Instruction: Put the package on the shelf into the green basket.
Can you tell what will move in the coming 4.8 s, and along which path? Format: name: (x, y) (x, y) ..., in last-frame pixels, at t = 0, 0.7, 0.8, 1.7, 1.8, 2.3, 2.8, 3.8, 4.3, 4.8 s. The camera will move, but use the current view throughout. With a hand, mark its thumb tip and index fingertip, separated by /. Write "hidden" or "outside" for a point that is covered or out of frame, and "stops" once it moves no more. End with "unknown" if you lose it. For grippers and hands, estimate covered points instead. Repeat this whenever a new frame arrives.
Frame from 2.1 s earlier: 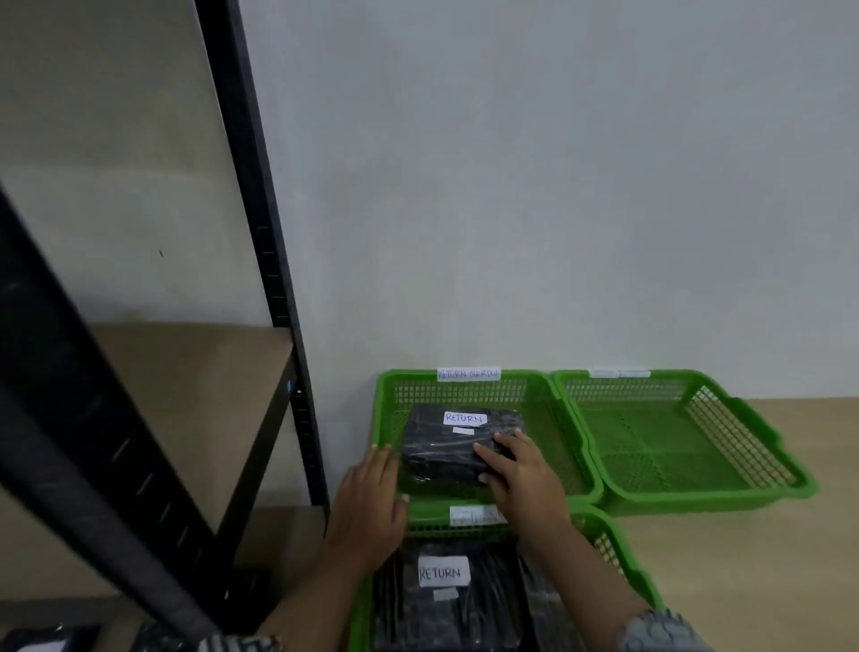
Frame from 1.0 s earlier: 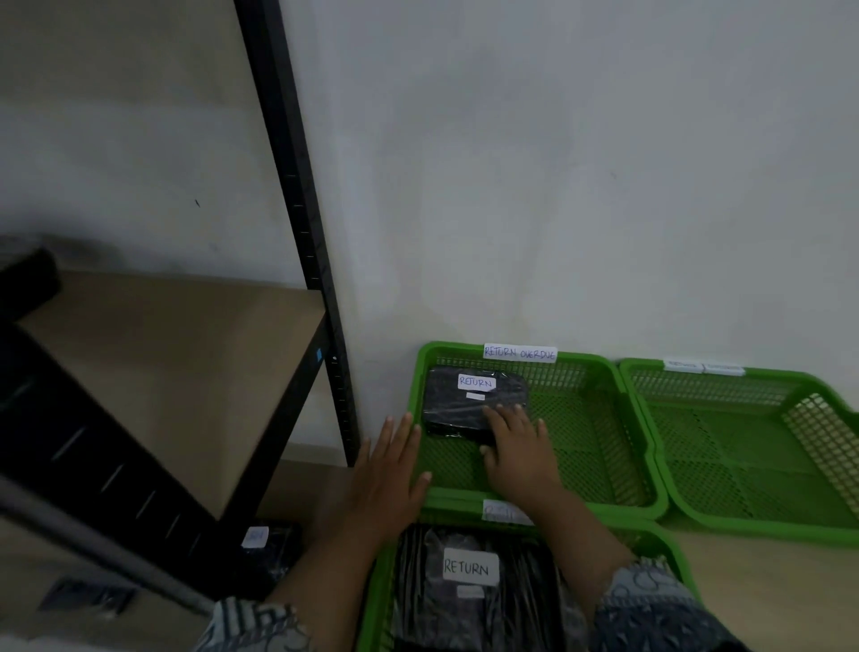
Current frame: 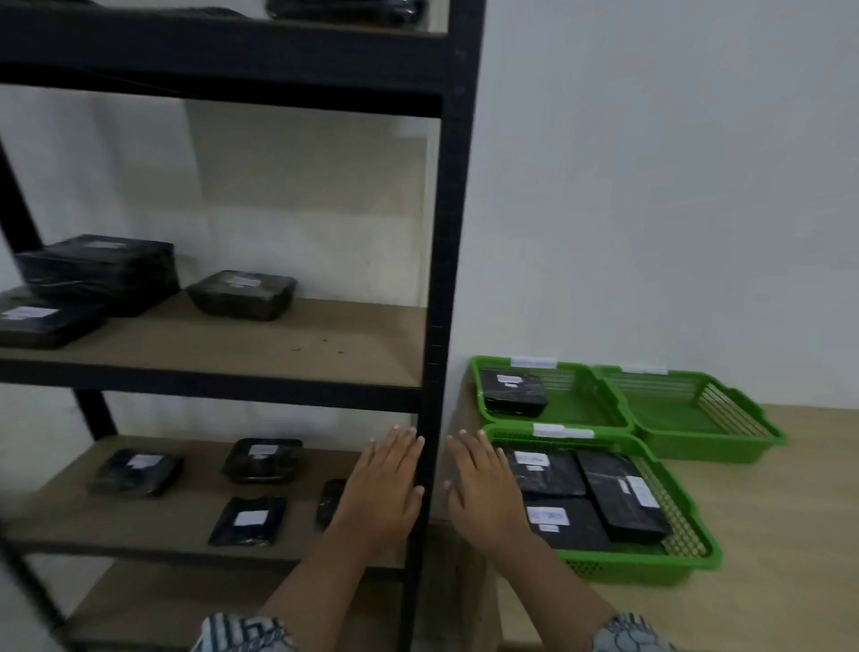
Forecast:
black wrapped tub package: (243, 294) (243, 294) (243, 294) (256, 306) (260, 312) (278, 330) (309, 387) (573, 439) (545, 398) (522, 402)
left hand: (419, 490)/(414, 453) (200, 375)/(201, 336) (195, 358)/(199, 322) (185, 353)/(189, 342) (184, 352)/(189, 342) (176, 352)/(190, 334) (215, 427)/(232, 395) (516, 469)/(513, 438) (503, 420)/(495, 402) (497, 414)/(481, 409)
right hand: (450, 480)/(449, 434) (242, 349)/(244, 310) (236, 330)/(238, 295) (258, 324)/(244, 298) (264, 344)/(249, 314) (284, 361)/(268, 339) (308, 430)/(306, 401) (605, 490)/(593, 449) (577, 430)/(560, 400) (550, 414)/(534, 401)

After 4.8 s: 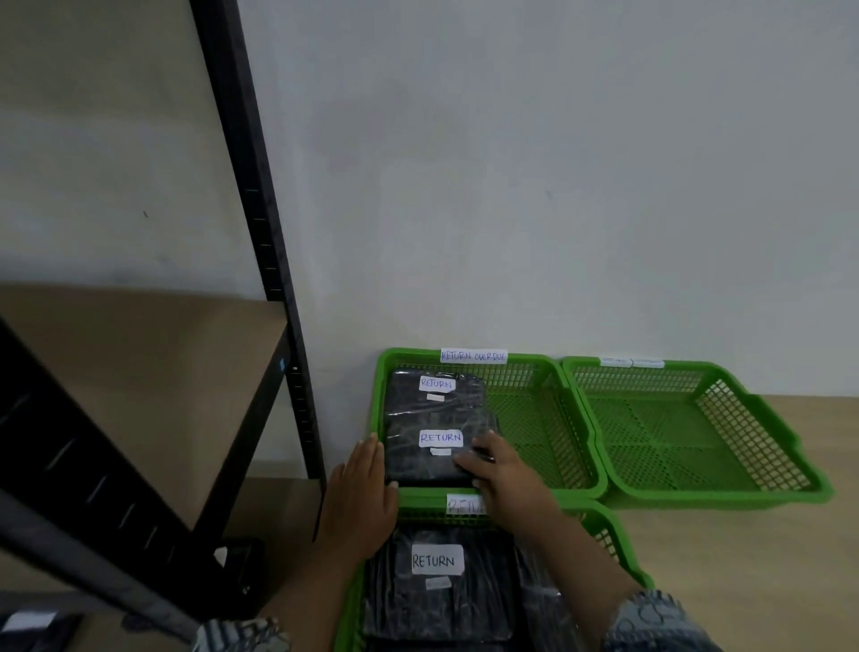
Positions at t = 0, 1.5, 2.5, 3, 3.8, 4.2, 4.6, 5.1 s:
left hand: (393, 478)/(377, 453) (393, 481)/(375, 433) outside outside outside outside outside outside
right hand: (478, 475)/(457, 450) (461, 466)/(476, 429) outside outside outside outside outside outside

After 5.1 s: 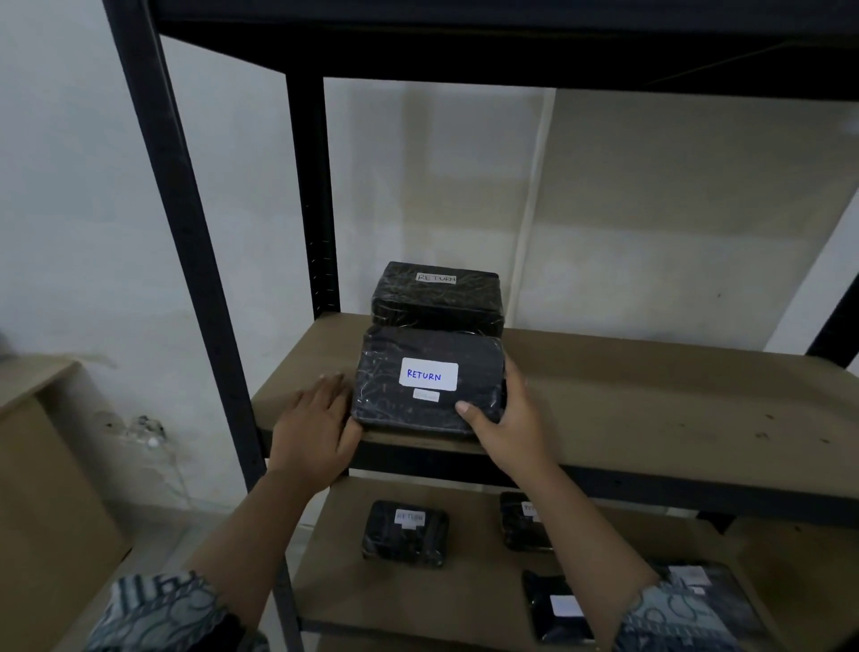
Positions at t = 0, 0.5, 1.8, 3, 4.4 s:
flat black wrapped package: (429, 382) (572, 434) outside outside outside
left hand: (356, 410)/(351, 385) (451, 452)/(437, 414) outside outside outside
right hand: (458, 401)/(491, 349) (629, 444)/(643, 399) outside outside outside

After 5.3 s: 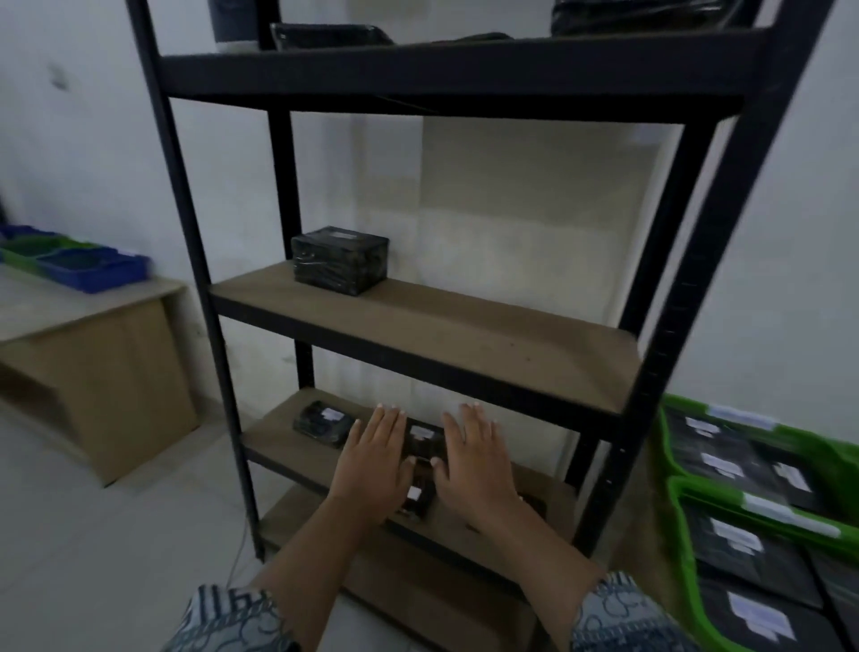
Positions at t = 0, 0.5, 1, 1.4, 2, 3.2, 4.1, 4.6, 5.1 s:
rounded black wrapped package: (532, 507) (532, 507) (532, 507) (532, 507) (532, 507) (532, 507) (532, 507) (499, 507) (501, 518)
left hand: (413, 451)/(401, 408) (328, 334)/(319, 304) (274, 285)/(284, 270) (278, 295)/(289, 290) (277, 299)/(286, 295) (272, 300)/(285, 288) (421, 529)/(434, 498) (457, 530)/(460, 503) (459, 532)/(459, 514)
right hand: (434, 447)/(447, 399) (350, 330)/(361, 295) (325, 270)/(337, 239) (331, 268)/(336, 237) (327, 285)/(320, 261) (323, 318)/(341, 296) (473, 520)/(481, 504) (506, 510)/(531, 495) (498, 528)/(547, 516)

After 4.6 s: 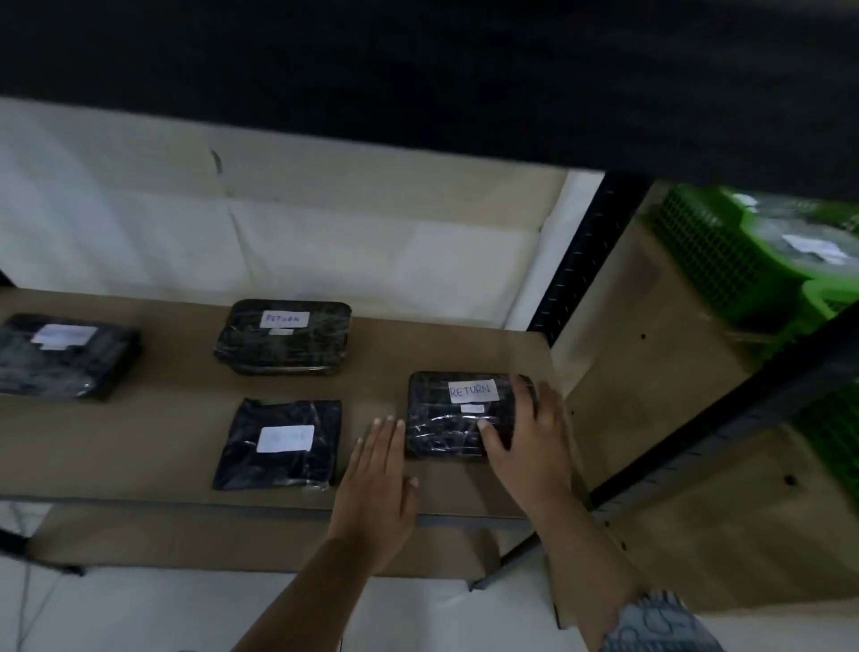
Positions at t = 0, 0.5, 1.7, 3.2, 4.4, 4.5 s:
rounded black wrapped package: (468, 414) (480, 434) outside outside outside outside
left hand: (407, 478)/(396, 426) (409, 478)/(397, 440) outside/(511, 570) outside outside outside
right hand: (484, 416)/(514, 377) (480, 452)/(552, 406) outside outside outside outside

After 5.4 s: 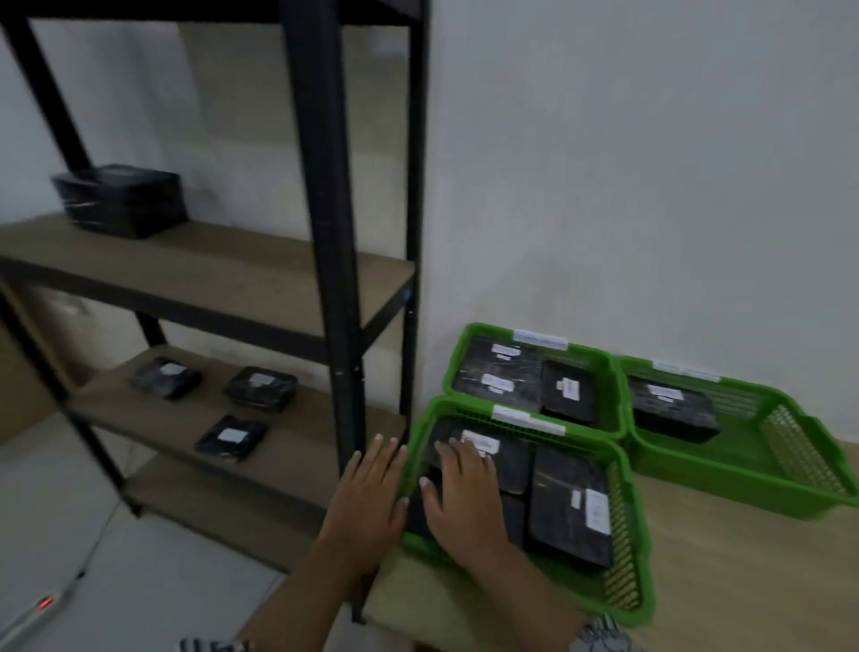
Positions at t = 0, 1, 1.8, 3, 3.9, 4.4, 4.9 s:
black wrapped container package: (260, 387) (260, 387) (260, 387) (260, 387) (260, 387) (246, 404) (226, 455)
left hand: (403, 500)/(399, 460) (168, 440)/(171, 404) (175, 436)/(190, 427) (194, 435)/(206, 426) (195, 437)/(207, 428) (166, 419)/(187, 416) (138, 426)/(176, 406)
right hand: (423, 478)/(434, 458) (178, 434)/(206, 422) (221, 428)/(251, 423) (243, 393)/(262, 378) (244, 393)/(285, 380) (228, 410)/(260, 409) (181, 458)/(249, 480)

